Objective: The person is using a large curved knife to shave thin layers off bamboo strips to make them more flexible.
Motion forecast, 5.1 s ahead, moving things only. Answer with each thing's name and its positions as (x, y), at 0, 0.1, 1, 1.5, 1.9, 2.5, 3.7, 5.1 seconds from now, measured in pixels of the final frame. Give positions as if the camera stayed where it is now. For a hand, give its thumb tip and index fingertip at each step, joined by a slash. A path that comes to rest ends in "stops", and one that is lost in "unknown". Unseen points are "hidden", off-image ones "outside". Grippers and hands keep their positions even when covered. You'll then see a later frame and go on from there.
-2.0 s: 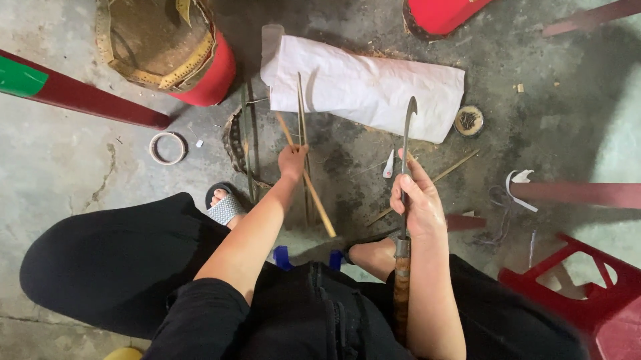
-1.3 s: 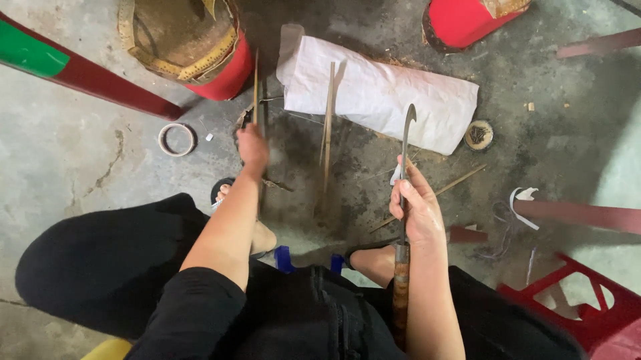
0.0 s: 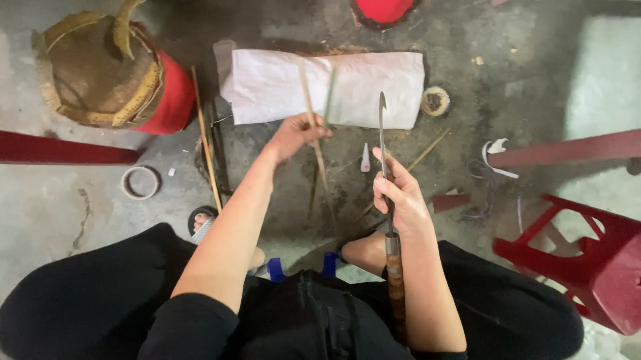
large curved knife with wooden handle: (390, 215) (397, 215) (430, 251) (449, 238) (446, 230) (405, 243) (426, 215) (403, 231)
pale flexible bamboo strip: (317, 140) (332, 152) (359, 80) (338, 95) (316, 111) (303, 104) (369, 147) (361, 150)
green bamboo strip: (324, 130) (345, 138) (394, 168) (432, 192) stops
left hand: (329, 132)/(324, 127) (345, 148)/(343, 141) (355, 104)/(362, 117) (330, 89)/(340, 90) (308, 94)/(312, 88) (304, 97)/(310, 94) (332, 153)/(335, 161) (356, 158)/(360, 145)
right hand: (377, 180)/(377, 151) (388, 182)/(389, 147) (434, 183)/(450, 151) (465, 174)/(454, 187) (463, 169)/(466, 150) (393, 186)/(393, 144) (428, 166)/(430, 125) (398, 192)/(389, 143)

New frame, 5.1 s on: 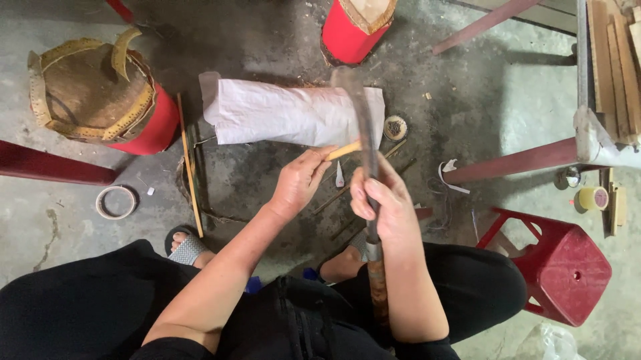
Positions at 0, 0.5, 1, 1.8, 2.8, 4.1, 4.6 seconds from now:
large curved knife with wooden handle: (373, 215) (364, 217) (359, 219) (358, 220) (348, 223) (331, 218) (342, 172)
pale flexible bamboo strip: (335, 153) (331, 161) (323, 160) (318, 158) (315, 167) (316, 151) (332, 99)
left hand: (331, 163)/(333, 153) (328, 165)/(333, 156) (323, 163)/(329, 155) (322, 160)/(328, 153) (313, 167)/(315, 164) (314, 158)/(314, 142) (293, 130)/(296, 102)
right hand: (367, 181)/(358, 144) (357, 195)/(347, 154) (353, 198)/(341, 159) (352, 200)/(341, 163) (333, 188)/(331, 149) (311, 162)/(307, 180) (323, 116)/(323, 123)

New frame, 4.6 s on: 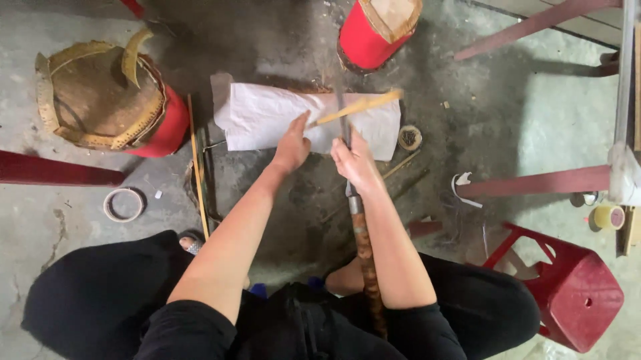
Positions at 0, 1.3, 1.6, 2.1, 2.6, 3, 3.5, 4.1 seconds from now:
large curved knife with wooden handle: (354, 195) (343, 185) (349, 185) (357, 195) (345, 171) (343, 180) (344, 181) (371, 172)
pale flexible bamboo strip: (346, 111) (343, 93) (368, 96) (399, 101) (337, 80) (345, 66) (350, 68) (431, 78)
left hand: (303, 141)/(308, 112) (282, 72)/(284, 51) (297, 104)/(300, 96) (288, 117)/(292, 139) (295, 110)/(293, 86) (353, 77)/(347, 72) (353, 75)/(348, 66) (283, 95)/(288, 81)
right hand: (337, 137)/(336, 144) (325, 135)/(331, 112) (331, 134)/(330, 129) (336, 150)/(343, 168) (330, 111)/(327, 105) (324, 119)/(323, 102) (330, 120)/(328, 99) (356, 117)/(361, 142)

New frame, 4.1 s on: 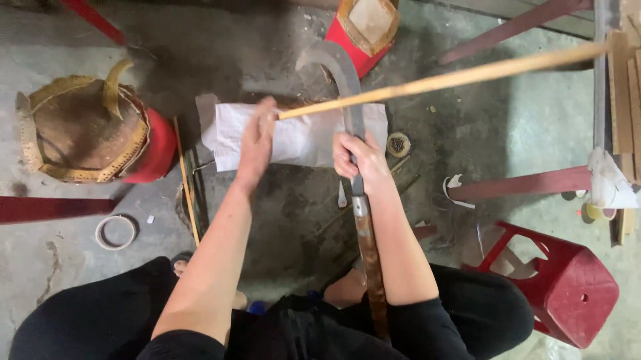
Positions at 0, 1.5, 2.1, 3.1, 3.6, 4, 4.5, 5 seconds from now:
large curved knife with wooden handle: (358, 185) (344, 274) (348, 270) (345, 263) (350, 267) (350, 255) (365, 264) (355, 260)
pale flexible bamboo strip: (411, 88) (288, 204) (282, 199) (312, 195) (318, 203) (317, 189) (311, 193) (331, 195)
left hand: (266, 113)/(270, 98) (298, 191)/(307, 199) (303, 193)/(311, 199) (308, 191)/(316, 201) (312, 190)/(316, 205) (304, 196)/(312, 192) (302, 191)/(304, 203) (313, 196)/(316, 205)
right hand: (339, 132)/(345, 157) (320, 250)/(303, 221) (325, 248)/(310, 227) (322, 230)/(318, 226) (324, 233)/(324, 197) (330, 216)/(327, 192) (351, 231)/(344, 217) (334, 225)/(328, 201)

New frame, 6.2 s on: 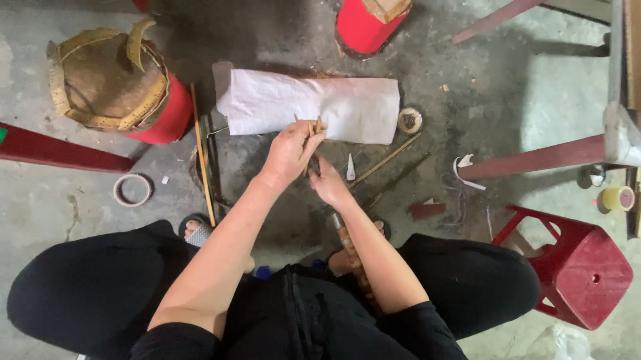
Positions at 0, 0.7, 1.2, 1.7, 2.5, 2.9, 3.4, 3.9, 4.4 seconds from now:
large curved knife with wooden handle: (335, 215) (340, 214) (347, 224) (335, 233) (335, 233) (335, 233) (335, 233) (335, 229) (333, 224)
pale flexible bamboo strip: (314, 133) (222, 70) (229, 105) (250, 116) (325, 204) (354, 184) (305, 185) (267, 116) (284, 139)
thin split bamboo layer: hidden (237, 80) (243, 124) (258, 109) stops
left hand: (324, 137)/(313, 136) (188, 10)/(211, 17) (181, 42)/(192, 29) (164, 39)/(172, 19) (325, 122)/(314, 167) (342, 181)/(307, 188) (315, 113)/(299, 148) (257, 67)/(276, 87) (297, 101)/(304, 96)
right hand: (310, 167)/(309, 155) (317, 176)/(318, 155) (317, 185)/(326, 167) (316, 188)/(311, 162) (409, 139)/(389, 150) (368, 182)/(382, 188) (382, 139)/(374, 162) (306, 194)/(321, 184) (304, 204)/(317, 181)

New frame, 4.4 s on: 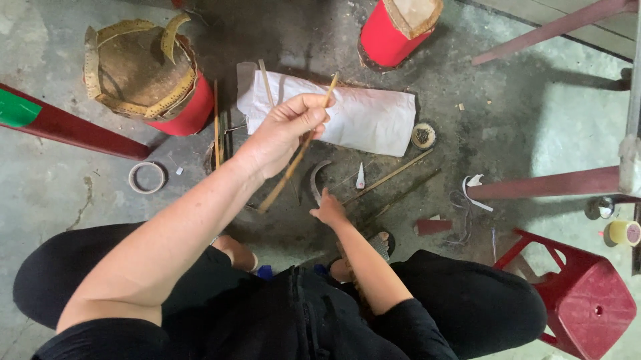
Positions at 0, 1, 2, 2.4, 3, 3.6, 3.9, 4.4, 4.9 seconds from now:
large curved knife with wooden handle: (339, 235) (386, 215) (389, 209) (389, 208) (389, 211) (394, 213) (389, 213) stops
pale flexible bamboo strip: (303, 145) (322, 164) (361, 171) (365, 175) (372, 180) (314, 188) (308, 181) (306, 151) (364, 168)
left hand: (320, 110)/(327, 106) (357, 165)/(350, 187) (361, 167)/(358, 188) (362, 173)/(357, 196) (380, 172)/(365, 199) (378, 182)/(358, 200) (375, 183)/(356, 198) (374, 182)/(357, 174) (378, 195)/(353, 181)
right hand: (312, 212)/(326, 190) (364, 210)/(365, 212) (360, 201)/(372, 227) (361, 200)/(373, 224) (362, 202)/(372, 225) (372, 199)/(374, 220) (366, 200)/(350, 176) (365, 185)/(353, 178) (364, 192)/(353, 183)

